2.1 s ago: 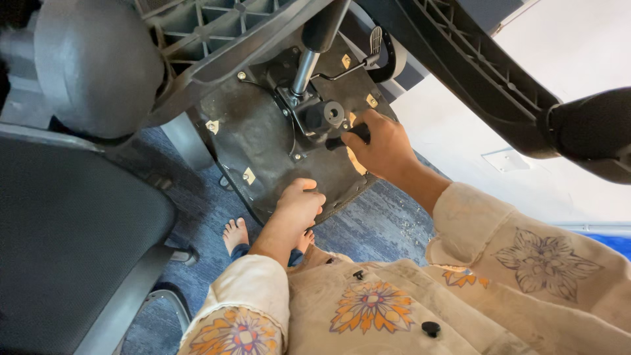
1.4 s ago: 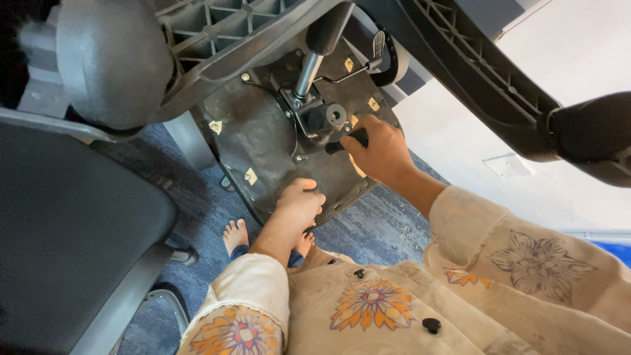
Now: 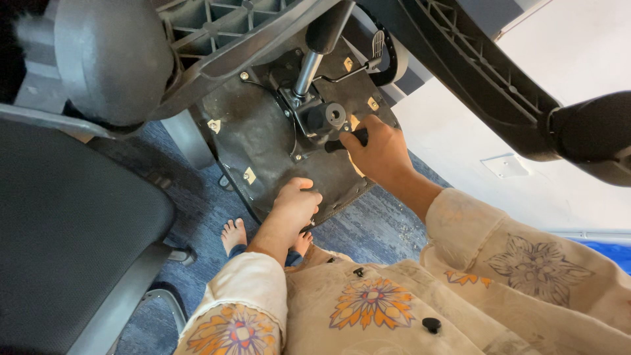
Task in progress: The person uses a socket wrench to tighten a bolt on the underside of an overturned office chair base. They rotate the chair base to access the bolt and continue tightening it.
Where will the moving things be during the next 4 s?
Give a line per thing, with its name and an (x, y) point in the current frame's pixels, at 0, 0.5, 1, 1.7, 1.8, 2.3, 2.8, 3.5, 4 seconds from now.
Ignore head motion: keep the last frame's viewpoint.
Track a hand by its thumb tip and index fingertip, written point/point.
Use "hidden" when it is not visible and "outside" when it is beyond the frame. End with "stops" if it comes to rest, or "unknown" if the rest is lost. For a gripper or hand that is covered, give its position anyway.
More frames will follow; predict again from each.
black-handled socket wrench: (347, 141) (343, 146) (319, 147) (307, 163) (307, 154) (310, 153) (310, 155) (311, 151) (311, 146)
left hand: (317, 198)/(310, 183) (317, 197)/(309, 183) (317, 198)/(309, 183) (319, 182)/(305, 154) (317, 168)/(312, 151) (323, 163)/(320, 150) (324, 170)/(321, 154) (322, 166)/(320, 151) (333, 175)/(322, 150)
right hand: (344, 137)/(361, 138) (343, 139)/(355, 138) (318, 150)/(319, 141) (309, 181)/(305, 155) (309, 171)/(313, 152) (321, 171)/(313, 151) (320, 178)/(313, 152) (312, 164)/(321, 149) (313, 162)/(323, 148)

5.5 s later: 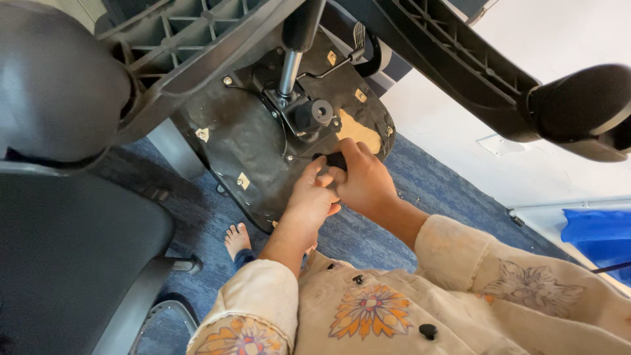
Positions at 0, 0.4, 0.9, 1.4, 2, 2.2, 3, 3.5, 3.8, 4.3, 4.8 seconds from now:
black-handled socket wrench: (331, 161) (323, 164) (315, 162) (301, 153) (298, 151) (298, 151) (296, 157) (300, 152) (305, 154) (300, 156) (307, 157)
left hand: (339, 193)/(327, 159) (330, 193)/(319, 161) (326, 189)/(314, 160) (315, 176)/(302, 154) (320, 174)/(302, 146) (323, 175)/(305, 143) (312, 166)/(308, 147) (308, 160)/(309, 149) (319, 170)/(310, 149) (317, 171)/(308, 147) (320, 159)/(312, 146)
right hand: (335, 172)/(339, 152) (326, 177)/(328, 157) (327, 185)/(322, 155) (303, 159)/(310, 143) (299, 174)/(298, 145) (303, 163)/(301, 152) (304, 170)/(301, 151) (303, 167)/(311, 153) (313, 175)/(308, 146) (313, 189)/(304, 152) (320, 169)/(321, 149)

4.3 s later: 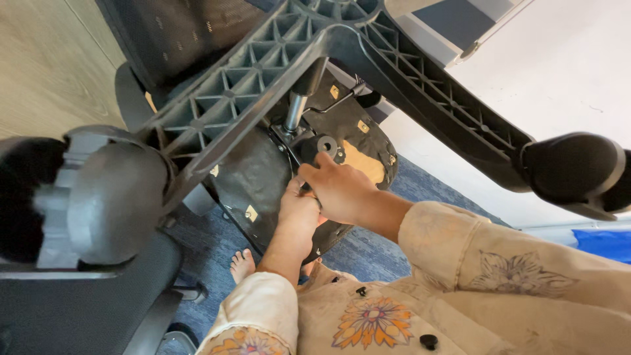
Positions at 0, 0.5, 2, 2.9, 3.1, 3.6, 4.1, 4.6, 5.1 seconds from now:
black-handled socket wrench: (305, 184) (311, 184) (329, 195) (333, 204) (332, 203) (329, 205) (327, 215) (322, 202) (302, 188)
left hand: (321, 197)/(311, 174) (324, 186)/(316, 172) (322, 208)/(320, 183) (331, 218)/(324, 192) (329, 220)/(325, 191) (328, 220)/(323, 192) (321, 220)/(321, 199) (320, 216)/(315, 192) (304, 194)/(309, 182)
right hand: (318, 217)/(308, 181) (324, 197)/(325, 177) (326, 203)/(328, 184) (336, 214)/(332, 196) (336, 213)/(332, 196) (334, 216)/(330, 199) (331, 229)/(328, 212) (328, 219)/(324, 194) (309, 204)/(311, 186)

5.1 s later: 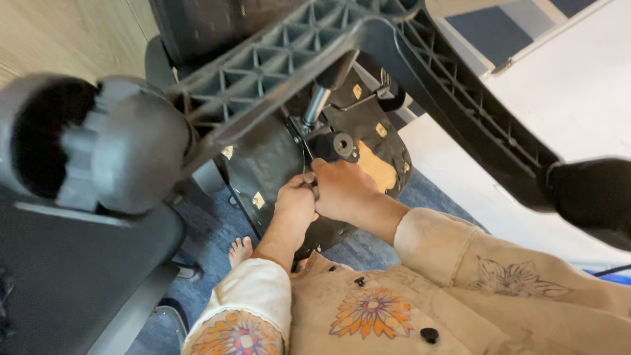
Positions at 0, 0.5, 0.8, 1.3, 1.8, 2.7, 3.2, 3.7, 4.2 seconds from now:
black-handled socket wrench: (311, 179) (311, 182) (313, 185) (308, 185) (307, 178) (313, 179) (319, 186) (324, 193) (328, 189)
left hand: (312, 186)/(317, 175) (315, 186)/(322, 182) (315, 199)/(319, 186) (313, 193)/(319, 185) (314, 188)/(326, 188) (322, 186)/(328, 181) (324, 191)/(328, 185) (329, 194)/(327, 188) (336, 199)/(329, 186)
right hand: (317, 195)/(320, 178) (327, 216)/(322, 187) (330, 220)/(322, 190) (325, 223)/(317, 192) (320, 212)/(314, 187) (323, 224)/(322, 181) (328, 219)/(332, 188) (329, 215)/(336, 196) (333, 216)/(339, 193)

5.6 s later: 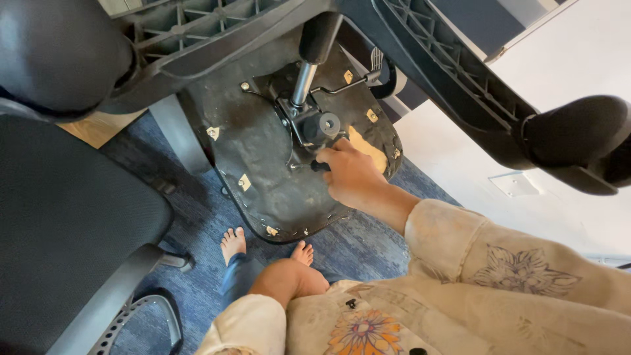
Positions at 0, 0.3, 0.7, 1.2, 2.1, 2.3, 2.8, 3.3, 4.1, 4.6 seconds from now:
black-handled socket wrench: (320, 165) (321, 164) (311, 158) (302, 153) (302, 152) (300, 153) (302, 141) (323, 138) (324, 147) (317, 146)
left hand: (329, 288)/(314, 271) (330, 275)/(317, 262) (327, 290)/(330, 282) (328, 295)/(331, 286) (330, 296)/(326, 285) (327, 292)/(326, 279) (326, 300)/(330, 286) (327, 299)/(330, 285) (330, 293)/(332, 279) (329, 294)/(331, 279)
right hand: (329, 179)/(319, 162) (326, 177)/(320, 160) (325, 170)/(310, 150) (307, 166)/(303, 146) (306, 166)/(303, 147) (303, 167)/(300, 147) (310, 149)/(297, 134) (334, 149)/(325, 133) (328, 150)/(330, 138) (320, 146)/(324, 133)

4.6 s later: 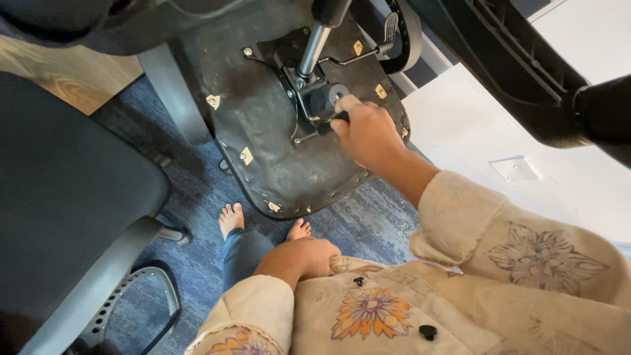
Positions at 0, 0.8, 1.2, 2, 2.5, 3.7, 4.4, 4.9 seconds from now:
black-handled socket wrench: (331, 124) (312, 120) (317, 111) (309, 103) (324, 116) (327, 123) stops
left hand: (329, 279)/(331, 264) (306, 260)/(311, 242) (312, 247)/(302, 250) (275, 256)/(280, 252) (272, 259)/(279, 254) (312, 173)/(311, 155) (360, 162)/(319, 122) (363, 170)/(322, 127)
right hand: (334, 124)/(339, 111) (321, 134)/(323, 119) (319, 113)/(330, 100) (307, 106)/(322, 83) (330, 128)/(327, 106) (321, 130)/(335, 114) (336, 135)/(346, 121) (336, 135)/(341, 107)

